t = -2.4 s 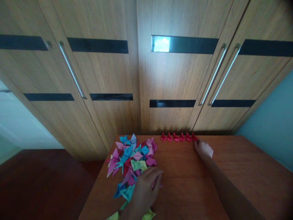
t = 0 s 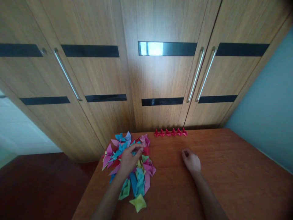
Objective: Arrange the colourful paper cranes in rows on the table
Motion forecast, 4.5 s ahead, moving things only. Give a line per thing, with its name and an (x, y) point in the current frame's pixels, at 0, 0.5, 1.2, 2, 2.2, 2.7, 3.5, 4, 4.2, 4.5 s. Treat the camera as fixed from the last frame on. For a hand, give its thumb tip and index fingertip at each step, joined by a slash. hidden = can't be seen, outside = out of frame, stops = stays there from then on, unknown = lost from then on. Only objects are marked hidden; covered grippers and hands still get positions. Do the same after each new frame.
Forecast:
red paper crane: (146, 150) (146, 154) (151, 161) (155, 161) (156, 161) (179, 139) (190, 132) stops
left hand: (143, 149)/(144, 149) (142, 154)/(142, 154) (148, 159)/(148, 159) (151, 161)/(153, 161) (152, 164)/(155, 165) (151, 163)/(153, 167) (153, 168)/(156, 172) (153, 167)/(156, 172) (153, 167)/(155, 172) (150, 163)/(153, 167)
right hand: (183, 152)/(183, 154) (181, 152)/(180, 149) (159, 167)/(155, 161) (159, 166)/(156, 159) (160, 165)/(156, 158) (184, 143)/(184, 143) (192, 135)/(194, 135) (191, 135)/(194, 136) (191, 138)/(193, 141) (177, 148)/(177, 151)

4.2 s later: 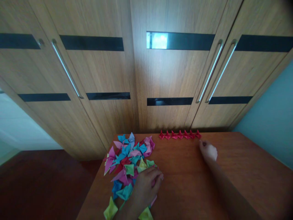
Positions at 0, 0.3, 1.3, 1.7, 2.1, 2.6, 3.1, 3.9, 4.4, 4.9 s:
red paper crane: hidden hidden hidden hidden (143, 138) (157, 167) (164, 165) (207, 134) (204, 135) (204, 134)
left hand: (161, 176)/(164, 181) (158, 171)/(161, 176) (145, 138)/(144, 135) (145, 139)/(144, 136) (139, 135)/(141, 134) (151, 163)/(153, 161) (154, 168)/(157, 170) (156, 171)/(161, 173) (157, 173)/(163, 174) (157, 174)/(163, 174)
right hand: (200, 141)/(201, 145) (184, 152)/(185, 155) (178, 158)/(178, 162) (178, 158)/(178, 162) (178, 158)/(178, 162) (161, 179)/(161, 174) (170, 171)/(168, 169) (210, 138)/(211, 139) (207, 138)/(209, 139) (206, 138)/(208, 139)

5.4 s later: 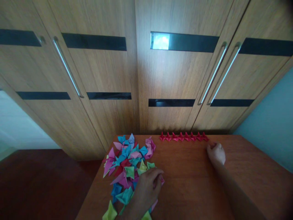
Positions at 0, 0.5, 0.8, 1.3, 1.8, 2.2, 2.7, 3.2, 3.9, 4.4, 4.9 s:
light pink paper crane: hidden (161, 180) (161, 180) (161, 180) (161, 180) (161, 180) (161, 180) (172, 178) (176, 166) (169, 144) (168, 141)
left hand: (159, 177)/(166, 176) (157, 174)/(162, 174) (145, 169)/(148, 166) (157, 184)/(158, 179) (160, 182)/(161, 182) (155, 180)/(158, 181) (154, 182)/(158, 179) (165, 180)/(169, 181) (172, 170)/(177, 168) (168, 145)/(170, 146) (168, 144)/(169, 144)
right hand: (209, 145)/(214, 144) (182, 165)/(179, 164) (176, 168)/(173, 169) (177, 168)/(174, 167) (178, 167)/(174, 167) (178, 167)/(174, 167) (178, 168)/(174, 168) (178, 170)/(173, 172) (183, 163)/(178, 164) stops

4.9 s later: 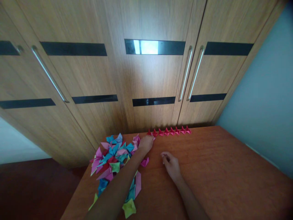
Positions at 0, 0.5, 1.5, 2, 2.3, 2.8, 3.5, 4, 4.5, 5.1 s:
light pink paper crane: (121, 152) (121, 152) hidden hidden (128, 152) (153, 163) (158, 163) (162, 142) (159, 137) (159, 136)
left hand: (153, 140)/(154, 140) (152, 140)/(153, 140) (125, 154)/(127, 152) (124, 154)/(125, 155) (128, 152)/(130, 150) (148, 162)/(148, 161) (152, 168)/(156, 167) (159, 145)/(161, 146) (160, 139)/(160, 141) (160, 139)/(161, 140)
right hand: (163, 155)/(160, 156) (163, 155)/(160, 156) (162, 158)/(160, 158) (161, 158)/(159, 159) (160, 158)/(159, 159) (160, 160)/(157, 163) (163, 157)/(161, 163) (168, 153)/(165, 154) stops

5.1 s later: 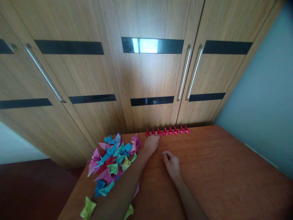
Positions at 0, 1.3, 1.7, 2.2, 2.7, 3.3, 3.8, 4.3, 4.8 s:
light pink paper crane: (133, 147) (133, 147) (135, 146) (149, 157) (150, 163) (155, 167) (165, 142) (166, 138) (165, 137)
left hand: (159, 139)/(160, 140) (133, 149)/(133, 144) (136, 146)/(136, 146) (147, 162)/(149, 162) (142, 163)/(144, 158) (150, 173)/(155, 172) (164, 146)/(165, 147) (166, 140)/(166, 141) (165, 139)/(166, 139)
right hand: (165, 154)/(162, 155) (157, 162)/(155, 164) (157, 161)/(155, 162) (157, 159)/(154, 158) (156, 161)/(155, 163) (160, 160)/(158, 160) (168, 153)/(165, 153) (166, 153)/(163, 154) (165, 154)/(162, 154)

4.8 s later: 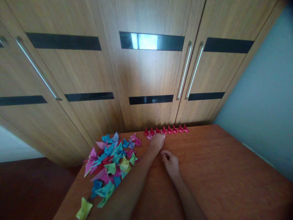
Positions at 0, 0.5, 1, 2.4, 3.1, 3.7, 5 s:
light pink paper crane: (133, 138) (133, 138) (132, 137) (165, 155) (174, 140) (169, 135) (168, 136)
left hand: (164, 138)/(165, 138) (153, 137)/(154, 137) (133, 137)/(131, 138) (160, 161)/(164, 159) (173, 144)/(175, 144) (170, 136)/(169, 137) (138, 207)/(147, 204)
right hand: (163, 153)/(161, 154) (163, 154)/(160, 154) (163, 154)/(160, 155) (168, 152)/(165, 154) (176, 149)/(172, 152) (171, 151)/(167, 152) (167, 154)/(165, 154)

